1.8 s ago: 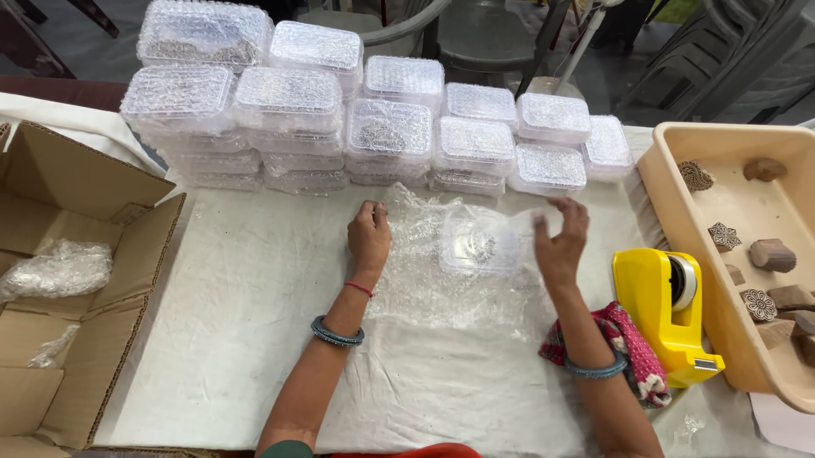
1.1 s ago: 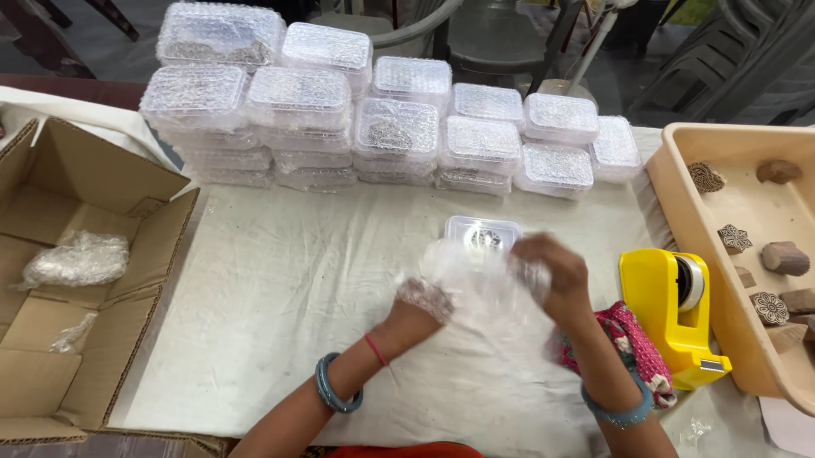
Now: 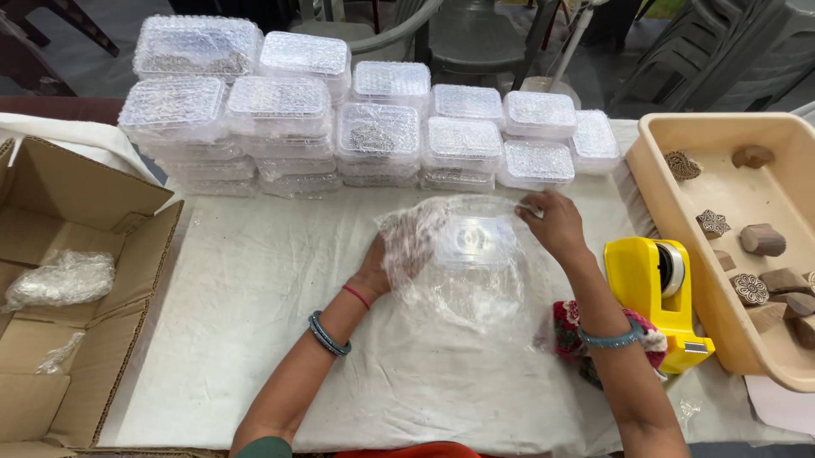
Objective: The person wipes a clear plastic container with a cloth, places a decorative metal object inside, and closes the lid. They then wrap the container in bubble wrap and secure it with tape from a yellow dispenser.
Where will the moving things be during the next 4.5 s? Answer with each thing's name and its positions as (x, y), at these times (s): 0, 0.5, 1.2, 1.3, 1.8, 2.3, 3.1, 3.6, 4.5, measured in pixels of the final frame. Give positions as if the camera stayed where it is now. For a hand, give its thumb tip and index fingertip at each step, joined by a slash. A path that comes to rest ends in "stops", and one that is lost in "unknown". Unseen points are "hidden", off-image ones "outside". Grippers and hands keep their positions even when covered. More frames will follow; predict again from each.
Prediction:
bubble wrap sheet: (465, 270) (485, 281) (456, 260) (455, 259) (463, 259) (464, 265) (467, 261) (462, 261) (470, 257)
left hand: (427, 248)/(433, 218) (414, 245)/(397, 219) (393, 215)/(385, 205) (392, 213)/(380, 192) (478, 257)/(467, 212) (455, 280)/(455, 208) (439, 284)/(438, 269) (395, 299)/(402, 298) (468, 281)/(471, 228)
right hand: (517, 211)/(524, 205) (504, 204)/(511, 202) (511, 203)/(518, 200) (511, 204)/(518, 201) (514, 210)/(520, 191) (473, 271)/(484, 210) (494, 287)/(499, 210) (504, 283)/(498, 213) (537, 269)/(566, 232)

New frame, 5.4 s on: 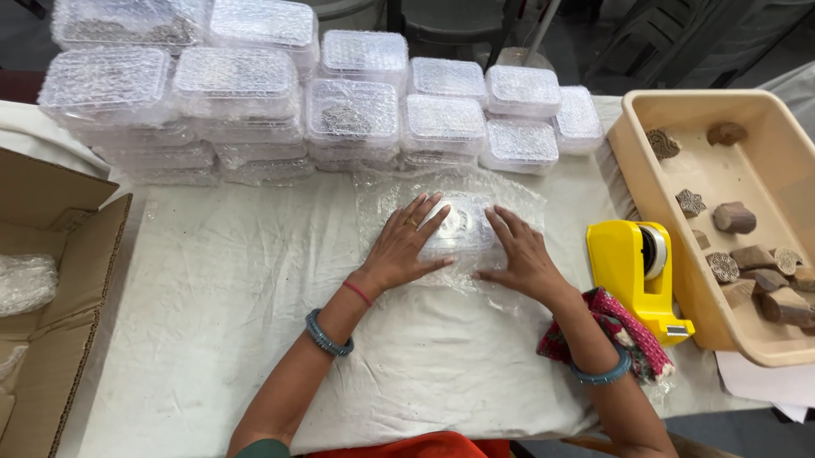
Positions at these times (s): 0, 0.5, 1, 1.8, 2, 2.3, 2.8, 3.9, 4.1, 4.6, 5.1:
bubble wrap sheet: (452, 235) (448, 227) (441, 240) (447, 257) (450, 255) (448, 256) (449, 255) (453, 243) (452, 244) (449, 243) (457, 258)
left hand: (451, 271)/(447, 207) (398, 279)/(403, 246) (446, 211)/(437, 191) (382, 256)/(373, 266) (419, 232)/(392, 200) (432, 208)/(419, 197) (416, 196)/(413, 190) (467, 264)/(449, 204) (457, 273)/(446, 206) (445, 277)/(434, 205) (427, 231)/(411, 193)
right hand: (476, 279)/(489, 212) (513, 275)/(500, 246) (542, 248)/(514, 238) (521, 200)/(497, 186) (524, 201)/(500, 182) (534, 225)/(552, 188) (507, 258)/(526, 245) (502, 213)/(500, 195) (537, 203)/(536, 192) (456, 258)/(455, 195) (495, 226)/(497, 212)

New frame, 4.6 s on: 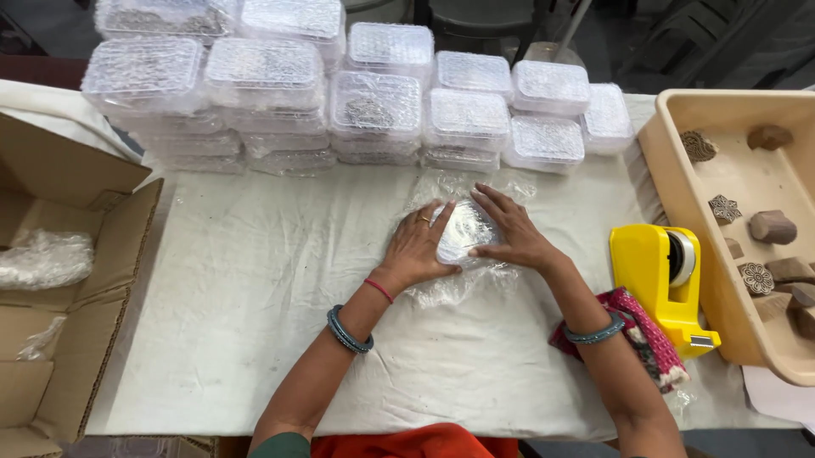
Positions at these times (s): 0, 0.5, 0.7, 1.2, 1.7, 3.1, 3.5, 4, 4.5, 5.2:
bubble wrap sheet: (465, 239) (472, 255) (469, 259) (479, 268) (477, 270) (446, 273) (443, 273) (443, 270) (442, 269) (449, 270)
left hand: (459, 273)/(452, 201) (443, 226)/(429, 187) (422, 200)/(427, 212) (460, 260)/(446, 199) (446, 265)/(448, 238) (379, 243)/(385, 234) (379, 244)/(406, 203) (391, 234)/(406, 215) (411, 241)/(413, 204) (456, 260)/(463, 225)
right hand: (472, 255)/(473, 191) (512, 224)/(515, 210) (531, 204)/(529, 218) (523, 260)/(540, 211) (540, 255)/(545, 237) (446, 252)/(452, 215) (446, 253)/(451, 214) (446, 252)/(450, 215) (445, 254)/(449, 216) (450, 256)/(460, 216)

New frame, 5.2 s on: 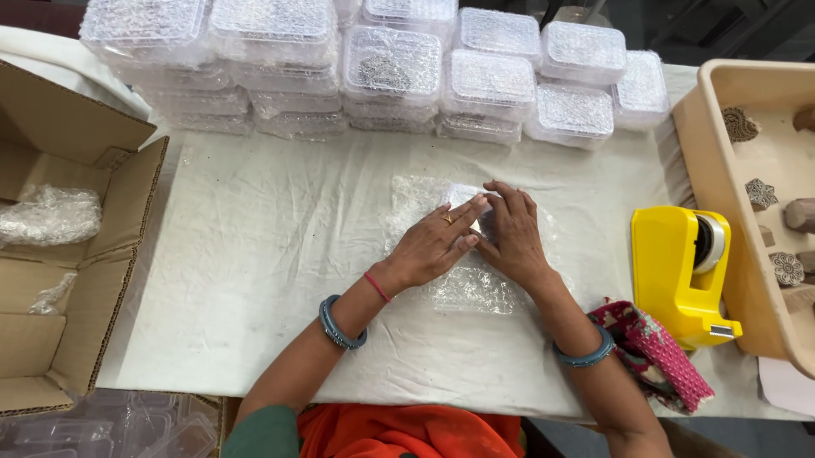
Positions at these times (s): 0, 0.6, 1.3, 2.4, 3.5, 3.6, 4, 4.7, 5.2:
clear plastic container with metal ornament: (481, 216) (487, 221) (491, 219) (490, 221) (487, 217) (487, 214) (494, 216) (501, 215) (495, 219)
bubble wrap sheet: (469, 247) (478, 247) (486, 247) (480, 219) (480, 214) (477, 211) (487, 214) (492, 212) (496, 220)
left hand: (477, 237)/(486, 200) (477, 251)/(489, 223) (479, 269)/(488, 225) (470, 237)/(476, 217) (428, 198)/(428, 185) (478, 253)/(486, 229) (493, 262)/(487, 206) (487, 215)/(493, 182) (485, 209)/(489, 198)
right hand: (470, 232)/(483, 190) (487, 313)/(488, 281) (483, 315)/(480, 296) (506, 211)/(510, 214) (502, 204)/(507, 212) (502, 203)/(508, 210) (509, 215)/(521, 204) (534, 211)/(540, 207) (594, 200)/(595, 194)

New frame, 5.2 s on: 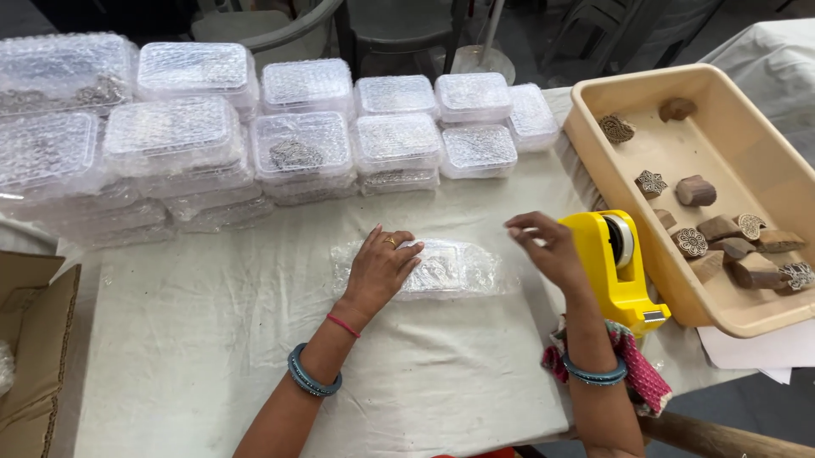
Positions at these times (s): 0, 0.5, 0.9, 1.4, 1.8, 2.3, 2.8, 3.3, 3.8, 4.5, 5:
bubble wrap sheet: (430, 268) (431, 268) (422, 268) (406, 270) (410, 271) (414, 272) (421, 275) (431, 283) stops
piece of clear tape: hidden hidden hidden hidden hidden hidden hidden hidden hidden (662, 279) (677, 332)
left hand: (419, 259)/(421, 248) (417, 258)/(419, 248) (419, 256)/(420, 246) (397, 320)/(402, 290) (401, 293)/(388, 258) (428, 290)/(423, 258) (422, 288)/(422, 266) (432, 294)/(433, 273) stops
right hand: (514, 228)/(513, 223) (513, 242)/(510, 232) (445, 275)/(434, 258) (446, 272)/(433, 255) (445, 271)/(432, 253) (446, 262)/(444, 235) (459, 250)/(455, 237) (721, 314)/(721, 302) (672, 301)/(665, 295) (678, 299)/(681, 304) (686, 340)/(683, 345)

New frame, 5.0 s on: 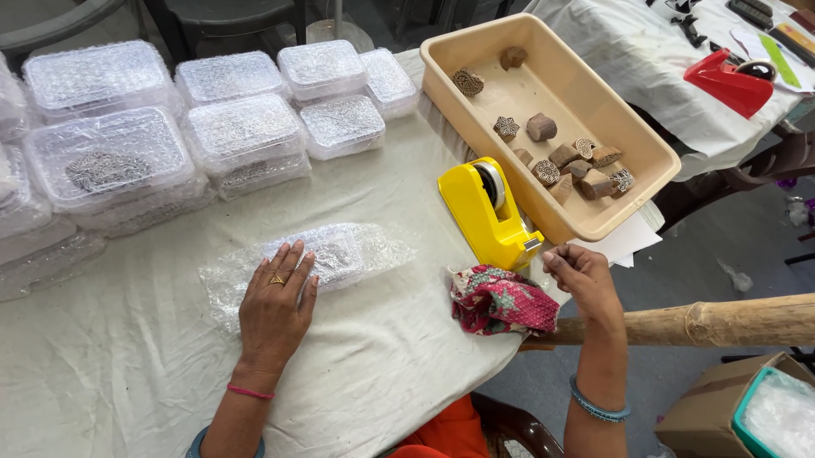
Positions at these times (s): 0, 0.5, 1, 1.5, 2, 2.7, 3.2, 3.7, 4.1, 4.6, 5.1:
piece of clear tape: (541, 249) (533, 253) (466, 254) (336, 243) (335, 243) (336, 249) hidden hidden hidden hidden hidden
left hand: (316, 278)/(312, 255) (316, 276)/(312, 253) (320, 277)/(313, 253) (324, 276)/(316, 254) (326, 274)/(318, 251) (325, 273)/(317, 253) (338, 267)/(320, 257) (344, 264)/(369, 235) stops
right hand: (548, 254)/(547, 260) (538, 254)/(537, 258) (474, 250)/(470, 247) (336, 234)/(339, 235) (331, 234)/(339, 235) (338, 247)/(371, 235) (390, 255)/(397, 208) (401, 249)/(387, 242) (395, 259)/(392, 234) (383, 254)/(378, 250) (385, 242)/(387, 200)

